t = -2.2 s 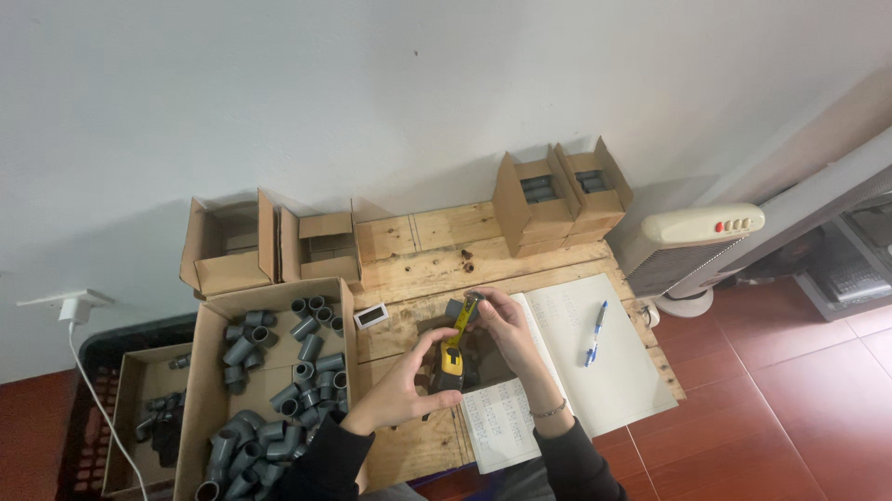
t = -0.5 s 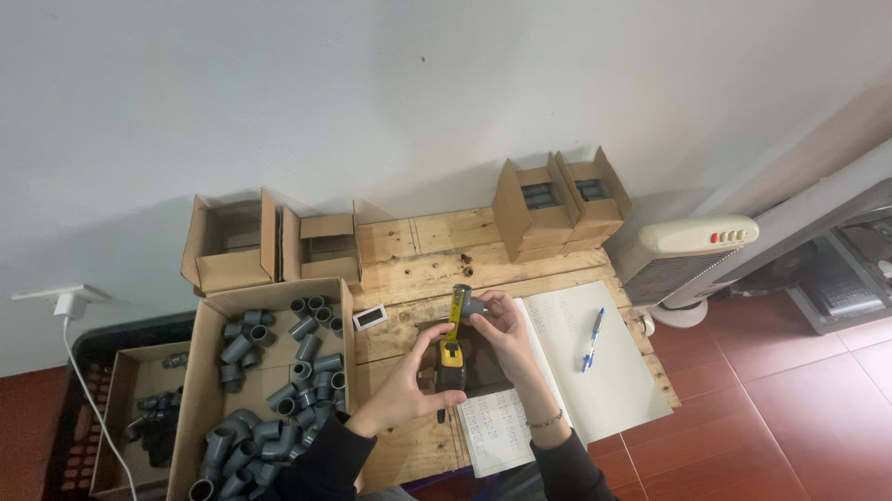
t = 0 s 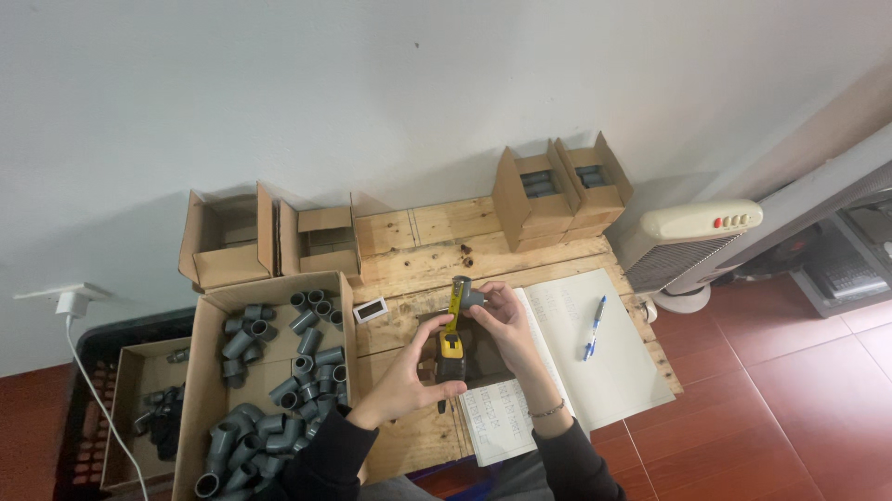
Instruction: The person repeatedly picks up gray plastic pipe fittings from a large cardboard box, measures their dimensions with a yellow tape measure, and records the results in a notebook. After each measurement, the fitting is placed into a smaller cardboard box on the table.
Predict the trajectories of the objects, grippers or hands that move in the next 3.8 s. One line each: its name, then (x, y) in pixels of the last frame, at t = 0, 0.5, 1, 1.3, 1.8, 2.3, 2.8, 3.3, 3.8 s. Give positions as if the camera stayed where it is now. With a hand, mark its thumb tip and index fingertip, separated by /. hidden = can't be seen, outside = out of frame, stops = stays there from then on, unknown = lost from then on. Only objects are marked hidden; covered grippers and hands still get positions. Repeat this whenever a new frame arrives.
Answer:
yellow and black tape measure: (450, 354) (452, 353) (453, 361) (454, 361) (453, 359) (458, 362) (456, 360) (453, 365) (399, 336)
gray plastic elbow fitting: (468, 294) (470, 295) (478, 295) (478, 295) (477, 295) (466, 290) (465, 290) (463, 291) (487, 302)
left hand: (466, 385)/(454, 318) (467, 386)/(456, 318) (467, 397)/(462, 326) (467, 397)/(462, 325) (467, 394)/(461, 323) (473, 396)/(466, 325) (471, 392)/(463, 324) (467, 397)/(461, 325) (427, 356)/(404, 316)
right hand: (473, 308)/(480, 295) (478, 305)/(481, 293) (494, 288)/(470, 283) (495, 288)/(468, 283) (498, 286)/(476, 296) (481, 300)/(473, 292) (480, 303)/(471, 293) (479, 300)/(470, 292) (513, 291)/(494, 294)

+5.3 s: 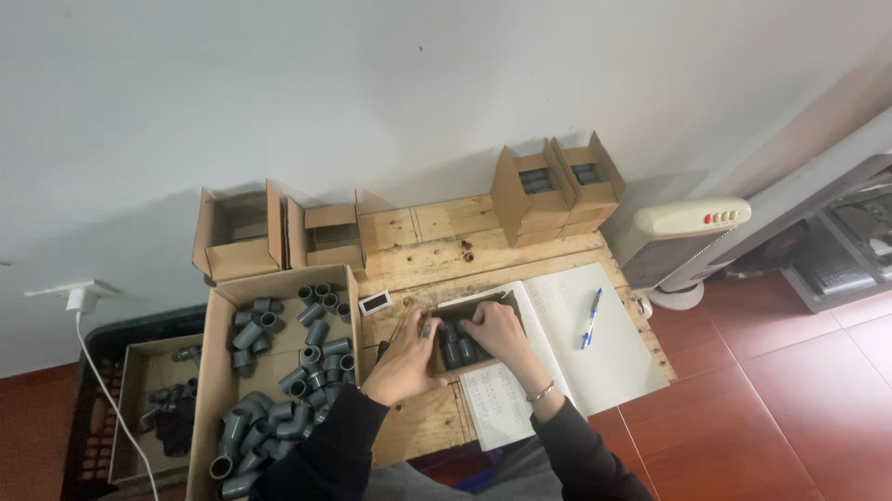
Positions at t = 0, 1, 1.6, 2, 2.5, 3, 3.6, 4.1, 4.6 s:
blue and white pen: (591, 319) (591, 319) (617, 310) (620, 311) (619, 313) (594, 321) stops
left hand: (448, 387)/(441, 329) (451, 384)/(445, 325) (452, 380)/(446, 326) (453, 378)/(446, 322) (453, 378)/(444, 322) (453, 380)/(445, 324) (428, 398)/(423, 327) (267, 357)/(271, 340) (293, 375)/(293, 372)
right hand: (463, 324)/(474, 328) (551, 299)/(547, 293) (610, 314)/(612, 295) (594, 307)/(589, 320) (597, 308)/(595, 311) (615, 319)/(595, 304) (621, 318)/(604, 301) (538, 301)/(521, 294) (483, 316)/(465, 314)

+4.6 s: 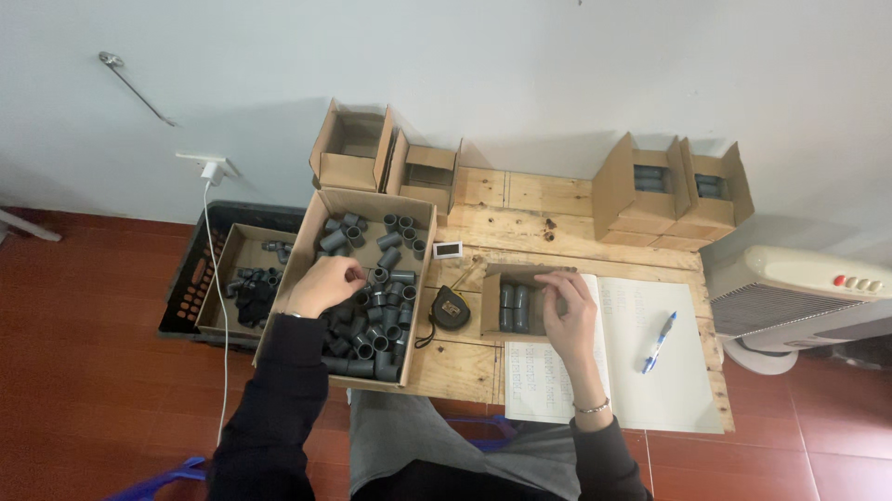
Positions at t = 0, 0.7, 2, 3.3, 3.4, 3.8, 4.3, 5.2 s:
yellow and black tape measure: (449, 310) (449, 310) (454, 306) (509, 302) stops
left hand: (362, 283)/(362, 281) (388, 333)/(386, 318) (462, 338)/(456, 293) (514, 338)/(524, 287) (512, 334)/(520, 283) (512, 334)/(521, 285) (511, 337)/(519, 287) (509, 341)/(521, 289)
right hand: (553, 287)/(537, 279) (557, 281)/(540, 273) (528, 256)/(539, 232) (531, 270)/(546, 244) (528, 270)/(543, 244) (529, 271)/(543, 244) (528, 272)/(543, 246) (539, 262)/(553, 243)

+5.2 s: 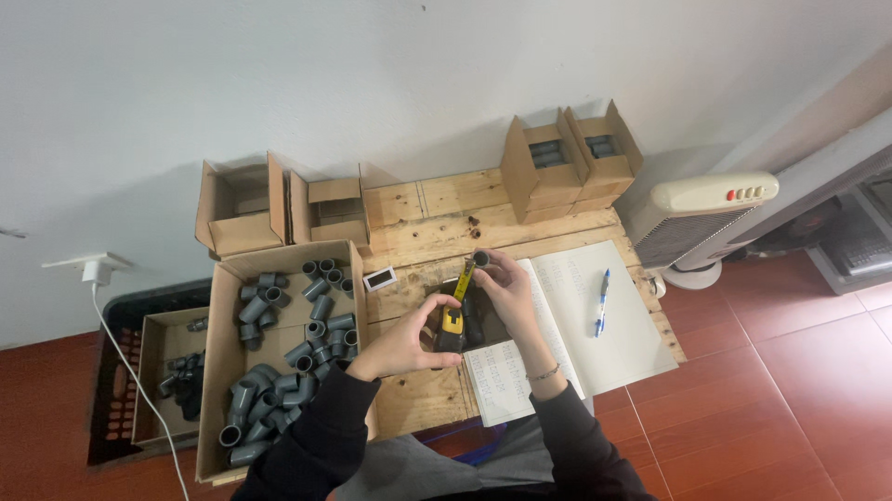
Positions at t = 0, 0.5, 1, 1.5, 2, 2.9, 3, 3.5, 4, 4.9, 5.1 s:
right hand: (470, 270)/(478, 248) (470, 267)/(472, 252) (471, 267)/(471, 253) (475, 267)/(473, 255) (476, 268)/(475, 254) (487, 258)/(479, 256) (488, 258)/(479, 256) (487, 258)/(481, 257) (487, 258)/(479, 256) (477, 269)/(472, 256) (480, 271)/(470, 255)

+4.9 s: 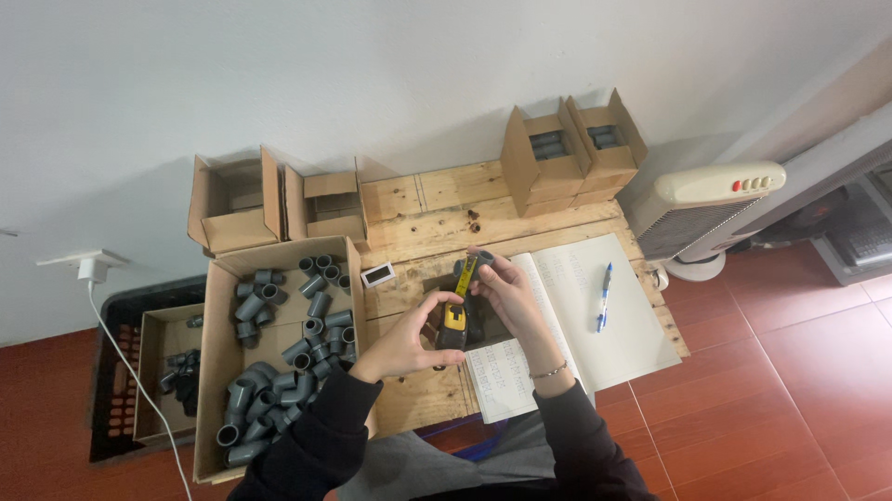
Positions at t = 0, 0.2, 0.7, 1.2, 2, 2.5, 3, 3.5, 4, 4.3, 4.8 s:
right hand: (477, 266)/(471, 252) (480, 268)/(470, 252) (477, 268)/(467, 255) (477, 267)/(468, 254) (477, 269)/(468, 256) (481, 267)/(475, 251) (474, 276)/(481, 257) (472, 276)/(481, 257) (473, 276)/(481, 257) (476, 274)/(482, 257) (500, 258)/(482, 252)

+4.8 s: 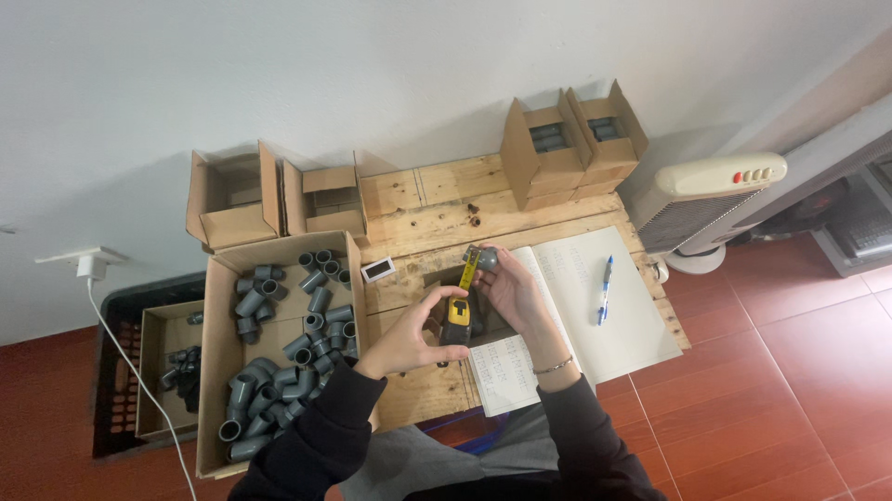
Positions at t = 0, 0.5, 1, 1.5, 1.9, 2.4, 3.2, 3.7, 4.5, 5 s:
yellow and black tape measure: (457, 320) (458, 322) (458, 322) (455, 320) (456, 319) (457, 321) (458, 322) (458, 322) (412, 319) (415, 334)
gray plastic elbow fitting: (484, 259) (485, 259) (485, 260) (483, 260) (475, 252) (469, 253) (469, 254) (469, 254) (485, 274) (471, 292)
left hand: (472, 355)/(467, 289) (471, 359)/(468, 293) (472, 359)/(469, 293) (471, 355)/(466, 289) (472, 353)/(466, 287) (473, 355)/(469, 291) (471, 358)/(467, 294) (473, 358)/(468, 292) (421, 339)/(405, 306) (426, 363)/(405, 326)
right hand: (500, 252)/(481, 246) (503, 251)/(481, 246) (502, 252)/(480, 246) (501, 251)/(484, 250) (490, 254)/(485, 251) (484, 260)/(480, 254) (485, 259)/(480, 254) (485, 260)/(479, 254) (506, 263)/(484, 255) (480, 278)/(471, 270)

